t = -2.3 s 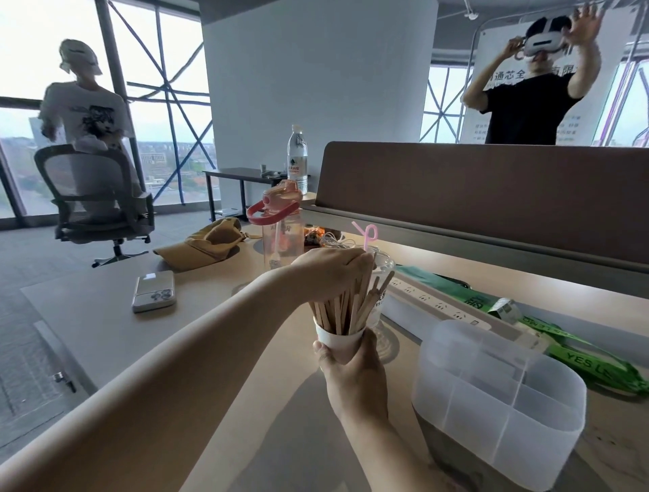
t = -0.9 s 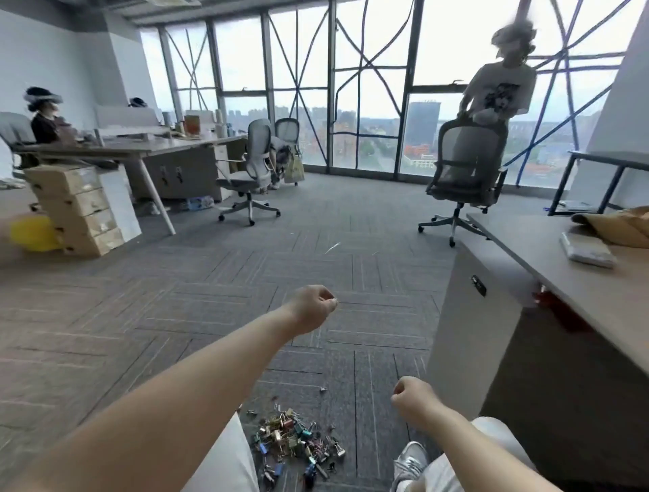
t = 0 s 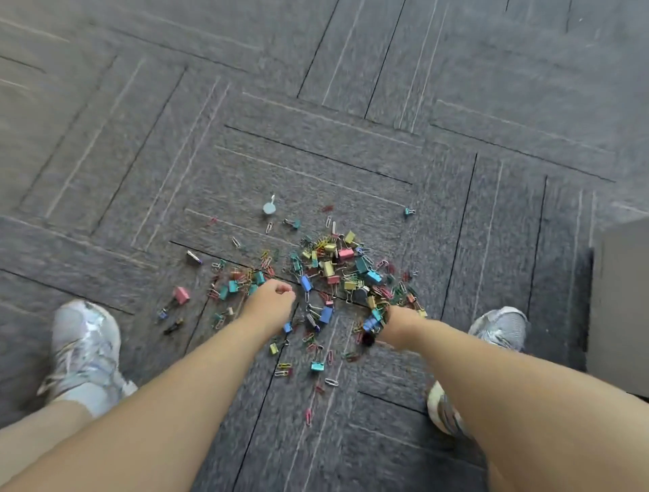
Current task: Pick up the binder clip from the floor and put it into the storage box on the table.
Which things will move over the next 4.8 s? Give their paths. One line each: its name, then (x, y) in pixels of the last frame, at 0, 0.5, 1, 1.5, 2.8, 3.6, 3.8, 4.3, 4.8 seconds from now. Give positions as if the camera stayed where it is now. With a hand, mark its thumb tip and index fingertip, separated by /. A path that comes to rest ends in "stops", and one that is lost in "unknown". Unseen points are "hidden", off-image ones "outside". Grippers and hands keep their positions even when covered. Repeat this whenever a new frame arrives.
left hand: (290, 291)/(294, 293) (344, 295)/(339, 283) (366, 301)/(364, 291) (378, 300)/(370, 297) (362, 268)/(359, 263) (329, 289)/(338, 285) (328, 288)/(335, 290) (332, 298)/(328, 304) (341, 310)/(332, 304)
right hand: (378, 327)/(386, 325) (376, 297)/(387, 259) (406, 300)/(407, 297) (417, 284)/(417, 283) (384, 300)/(387, 298) (393, 288)/(386, 284) (395, 283)/(385, 287) (365, 317)/(359, 308) (365, 294)/(380, 296)

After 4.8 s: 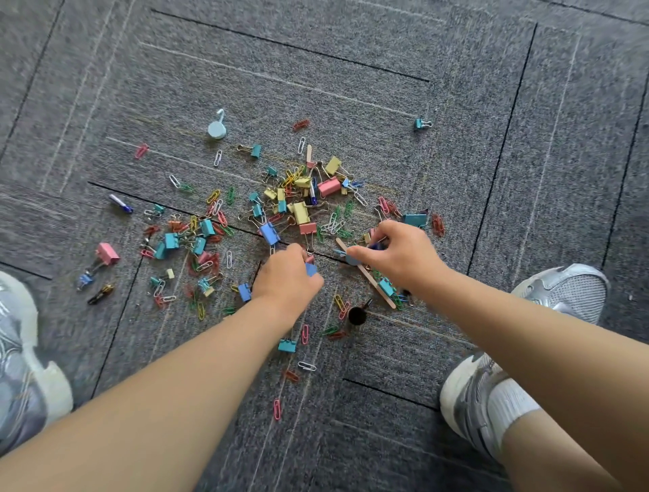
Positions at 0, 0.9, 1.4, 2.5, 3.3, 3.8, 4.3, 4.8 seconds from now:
bunch of blue and pink binder clips: (309, 268) (305, 240) (276, 235) hidden (235, 249) (270, 230) (312, 195) (333, 188)
bunch of blue, teal and yellow binder clips: (375, 244) (410, 231) (399, 195) (327, 218) (345, 223) (369, 215) (412, 227) (428, 238)
left hand: (316, 269)/(304, 260) (330, 202)/(331, 217) (290, 239)/(263, 222) (270, 250)/(255, 238) (238, 244)/(228, 233) (269, 206)/(287, 216) (328, 197)/(317, 194) (351, 197)/(324, 176)
right hand: (347, 245)/(371, 248) (400, 234)/(412, 225) (363, 184)/(399, 196) (308, 219)/(323, 201) (329, 214)/(343, 216) (374, 194)/(358, 199) (392, 196)/(396, 204) (414, 212)/(415, 219)

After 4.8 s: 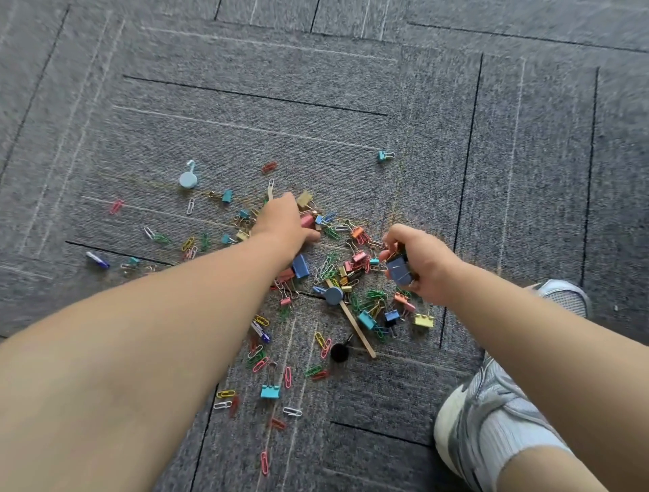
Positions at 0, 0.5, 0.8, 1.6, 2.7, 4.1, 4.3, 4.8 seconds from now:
bunch of blue and pink binder clips: (304, 225) (299, 239) (299, 261) (330, 245) (195, 206) hidden hidden hidden
bunch of blue, teal and yellow binder clips: (400, 268) (387, 263) (381, 269) hidden (404, 327) hidden hidden hidden
left hand: (323, 232)/(295, 215) (303, 247)/(301, 244) (291, 269)/(292, 268) (324, 254)/(308, 244) (167, 247)/(155, 263) unknown
right hand: (382, 243)/(385, 250) (373, 239)/(371, 252) (366, 245)/(366, 252) (341, 284)/(345, 282) (338, 281)/(353, 298) unknown

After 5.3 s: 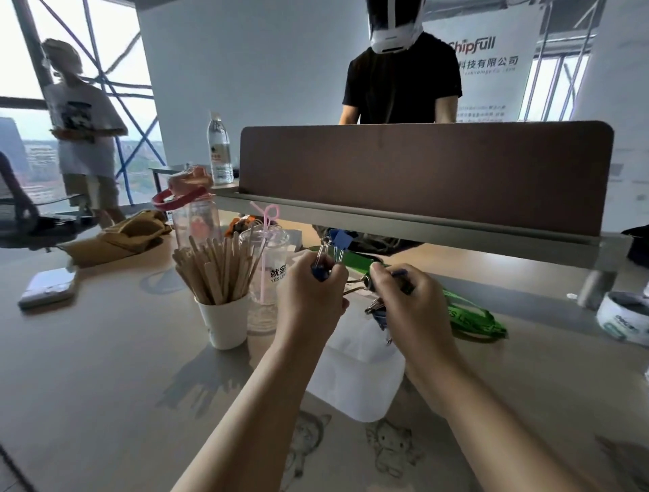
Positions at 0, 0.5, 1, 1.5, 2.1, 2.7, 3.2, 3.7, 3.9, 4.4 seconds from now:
bunch of blue and pink binder clips: (329, 258) (325, 296) (316, 314) (324, 288) (325, 264) (331, 316) (327, 335) stops
bunch of blue, teal and yellow binder clips: (385, 302) (389, 302) (379, 304) (377, 304) (377, 303) (377, 304) (377, 295) (363, 308) (362, 303) (361, 351)
left hand: (337, 266)/(337, 276) (320, 302)/(314, 311) (317, 310)/(312, 315) (340, 281)/(329, 281) (331, 257)/(347, 267) (334, 264)/(347, 268) (300, 259)/(316, 252) stops
right hand: (376, 260)/(369, 283) (392, 250)/(378, 269) (378, 254)/(370, 273) (377, 254)/(370, 276) (379, 254)/(370, 275) (380, 253)/(372, 278) (373, 247)/(364, 268) (356, 261)/(356, 283) (357, 260)/(354, 281) (373, 275)/(362, 277)

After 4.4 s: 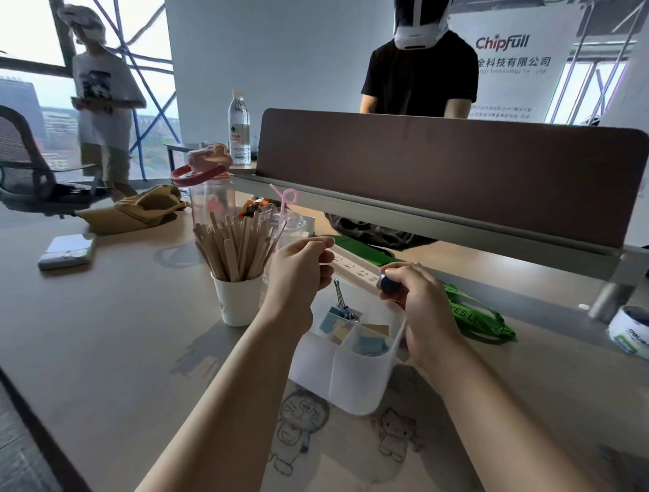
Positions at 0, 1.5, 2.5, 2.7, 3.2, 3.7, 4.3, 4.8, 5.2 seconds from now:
wooden stick: hidden hidden outside outside outside outside outside outside (56, 214)
wooden stick: hidden hidden outside outside outside outside outside outside (68, 226)
right hand: (391, 267)/(380, 267) outside outside outside outside outside outside outside (60, 179)/(86, 176)

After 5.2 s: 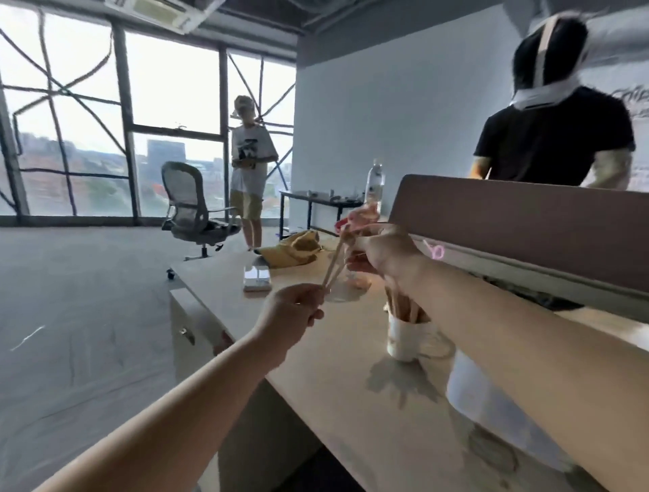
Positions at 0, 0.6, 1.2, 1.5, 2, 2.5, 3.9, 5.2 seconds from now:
wooden stick: (338, 262) (423, 263) (407, 291) hidden hidden hidden hidden hidden
wooden stick: (333, 269) (419, 267) (403, 293) hidden hidden hidden hidden hidden
left hand: (318, 294)/(330, 292) (383, 271)/(389, 273) (389, 342)/(400, 324) (354, 324)/(361, 306) outside outside outside outside
right hand: (335, 239)/(342, 236) (438, 243)/(437, 240) (417, 285)/(408, 293) (419, 252)/(409, 250) (106, 382)/(103, 393) outside outside outside

